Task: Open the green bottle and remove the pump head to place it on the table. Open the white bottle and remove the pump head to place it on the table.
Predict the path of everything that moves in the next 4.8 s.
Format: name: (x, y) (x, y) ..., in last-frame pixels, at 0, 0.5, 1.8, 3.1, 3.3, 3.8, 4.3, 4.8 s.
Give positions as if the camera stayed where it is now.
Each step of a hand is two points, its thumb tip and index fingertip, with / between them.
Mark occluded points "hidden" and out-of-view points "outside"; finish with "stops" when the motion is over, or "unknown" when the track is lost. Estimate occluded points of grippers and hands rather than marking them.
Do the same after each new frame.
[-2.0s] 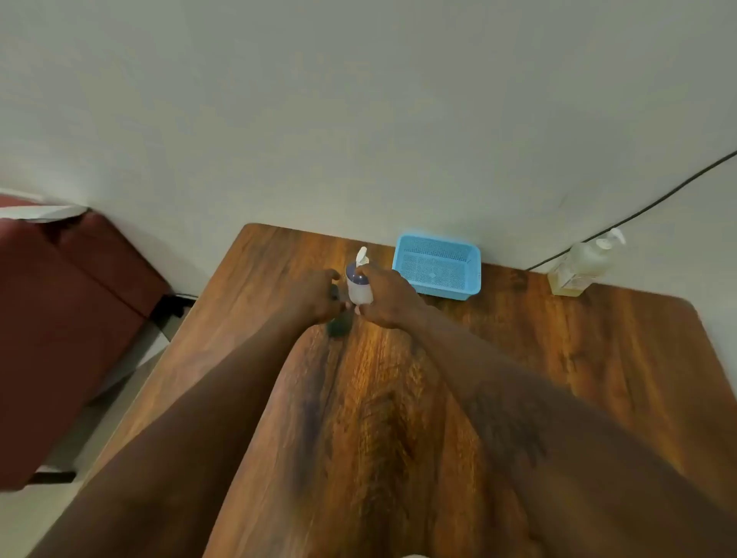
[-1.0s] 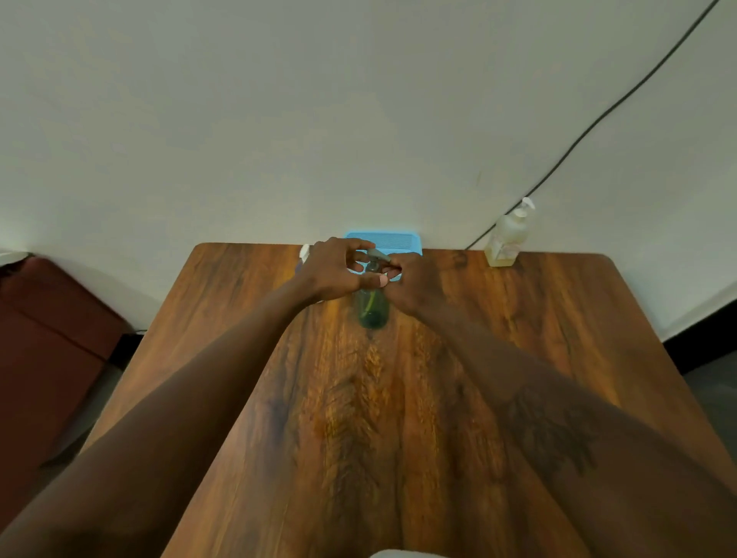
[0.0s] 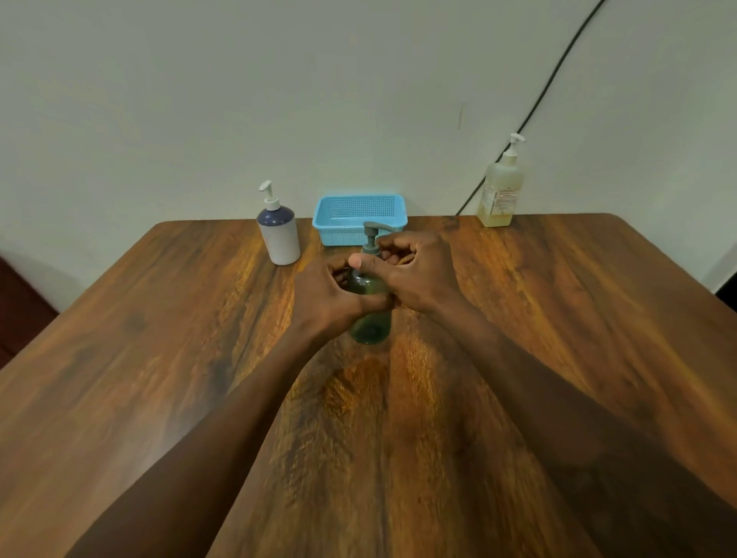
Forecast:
green bottle: (370, 309) (367, 361) (337, 356) (327, 350) stops
dark green pump head with yellow tube: (372, 239) (379, 268) (398, 247) (381, 363) stops
white rectangular labeled bottle: (500, 194) (500, 194) (500, 194) (500, 194) (500, 194) (500, 194) (500, 195) (497, 223)
white pump head with long tube: (512, 147) (512, 147) (512, 147) (512, 147) (512, 147) (512, 147) (513, 151) (512, 164)
left hand: (393, 298)/(377, 264) (399, 341)/(382, 301) (356, 350)/(340, 301) (371, 326)/(337, 260) (423, 277)/(386, 219) (506, 201)/(482, 171) (494, 204)/(479, 170) (502, 234)/(472, 180)
right hand: (357, 257)/(372, 245) (364, 298)/(377, 269) (396, 257)/(425, 201) (392, 322)/(403, 303) (420, 271)/(436, 256) (497, 196)/(526, 191) (492, 179)/(522, 172) (494, 198)/(526, 187)

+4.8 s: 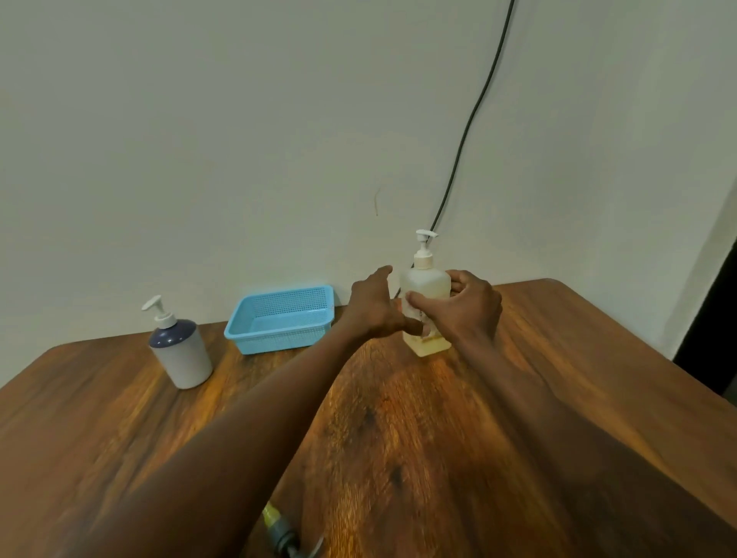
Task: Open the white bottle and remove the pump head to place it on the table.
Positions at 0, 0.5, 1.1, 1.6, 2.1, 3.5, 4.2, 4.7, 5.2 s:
white rectangular labeled bottle: (426, 311) (375, 421) (341, 522) (337, 523) (342, 517) (353, 482) (348, 497) stops
white pump head with long tube: (424, 251) (364, 331) (316, 413) (320, 438) (329, 432) (448, 291) (419, 486) (396, 508) hidden
left hand: (427, 328)/(390, 269) (390, 431)/(363, 353) (349, 546)/(329, 459) (352, 549)/(323, 473) (356, 537)/(328, 466) (358, 518)/(326, 412) (347, 520)/(313, 423) (310, 520)/(275, 417) outside/(185, 464)
right hand: (410, 289)/(444, 272) (346, 392)/(390, 347) (290, 432)/(320, 412) (288, 453)/(329, 439) (288, 460)/(337, 408) (423, 308)/(492, 243) (407, 491)/(422, 476) (369, 511)/(380, 424) (313, 548)/(341, 426)

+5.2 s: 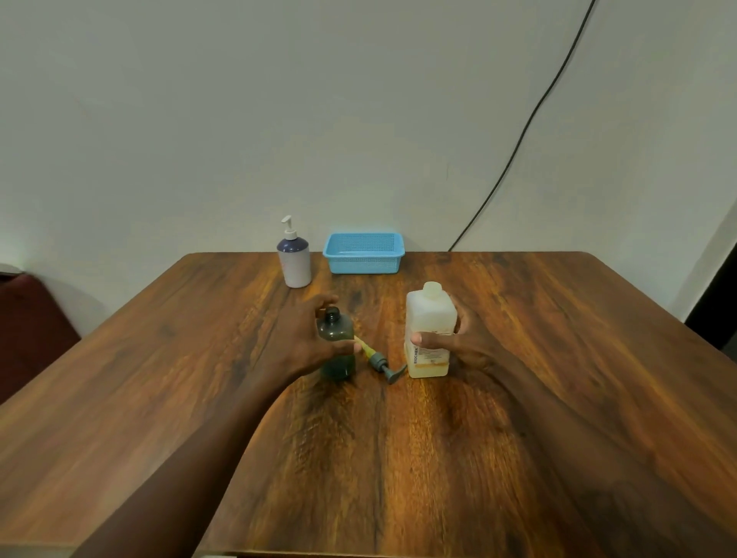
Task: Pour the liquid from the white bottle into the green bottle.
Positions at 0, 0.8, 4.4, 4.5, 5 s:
green bottle: (336, 343) (347, 314) (354, 320) stops
white rectangular labeled bottle: (430, 333) (407, 284) (413, 288) stops
left hand: (360, 343)/(339, 296) (373, 314)/(346, 276) (379, 330)/(356, 284) stops
right hand: (415, 341)/(425, 298) (382, 304)/(403, 254) (398, 305)/(397, 263) stops

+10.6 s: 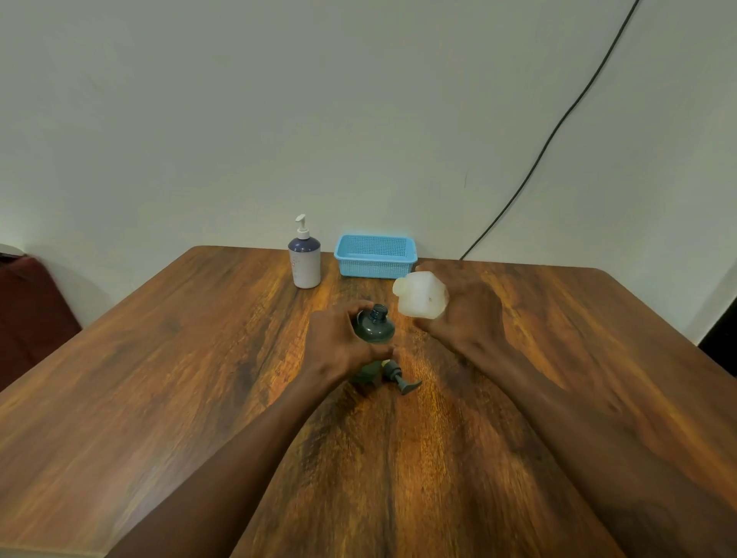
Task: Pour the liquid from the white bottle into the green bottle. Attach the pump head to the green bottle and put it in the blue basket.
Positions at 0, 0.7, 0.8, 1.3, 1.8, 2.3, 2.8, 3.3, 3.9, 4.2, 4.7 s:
green bottle: (371, 338) (366, 337) (364, 339) (335, 351) (312, 353) (310, 357) (317, 334) (323, 326) (327, 310) stops
dark green pump head with yellow tube: (391, 372) (391, 372) (391, 372) (391, 372) (359, 312) (343, 256) (334, 272) (337, 266) (339, 254) stops
white rectangular labeled bottle: (428, 298) (429, 320) stops
left hand: (401, 348)/(378, 306) (389, 343)/(365, 305) (386, 345)/(363, 305) (359, 351)/(333, 310) (341, 353)/(314, 313) (340, 351)/(316, 312) (355, 321)/(324, 280) (363, 315)/(326, 267) (362, 300)/(335, 268) (364, 299)/(333, 266) (363, 303)/(339, 269)
right hand: (412, 319)/(424, 270) (409, 319)/(441, 273) (407, 317)/(442, 267) (387, 357)/(367, 347) (364, 324)/(353, 300) (341, 271)/(344, 244) (331, 291)/(327, 272) (332, 278)/(340, 243) (324, 273)/(339, 237) (314, 251)/(329, 233) (324, 273)/(320, 217)

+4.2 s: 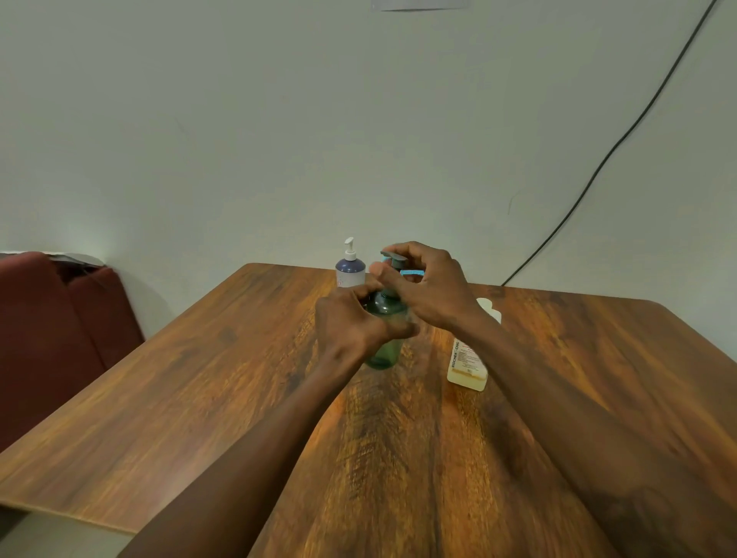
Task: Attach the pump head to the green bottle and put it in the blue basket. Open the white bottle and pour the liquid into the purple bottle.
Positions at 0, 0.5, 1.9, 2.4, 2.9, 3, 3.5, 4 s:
green bottle: (386, 329) (389, 329) (437, 253) (438, 262) (429, 257) (429, 257) (429, 257) hidden
dark green pump head with yellow tube: (391, 272) (393, 274) (438, 231) (441, 244) stops
purple-topped white bottle: (350, 275) (350, 275) (350, 275) (350, 275) (350, 275) (351, 281) (362, 272) (380, 312)
small white pump head: (350, 250) (350, 250) (350, 250) (350, 250) (350, 250) (348, 250) (367, 237) (388, 258)
left hand: (416, 320)/(385, 287) (413, 324)/(390, 291) (454, 263)/(439, 251) (452, 274)/(427, 247) (372, 257)/(338, 231) (368, 268)/(333, 247) (380, 271)/(357, 251) (394, 312)/(388, 282)
right hand: (372, 274)/(384, 257) (378, 294)/(376, 242) (435, 234)/(438, 232) (433, 248)/(447, 247) (371, 248)/(378, 235) (360, 254)/(366, 240) (351, 249)/(365, 240) (390, 279)/(380, 256)

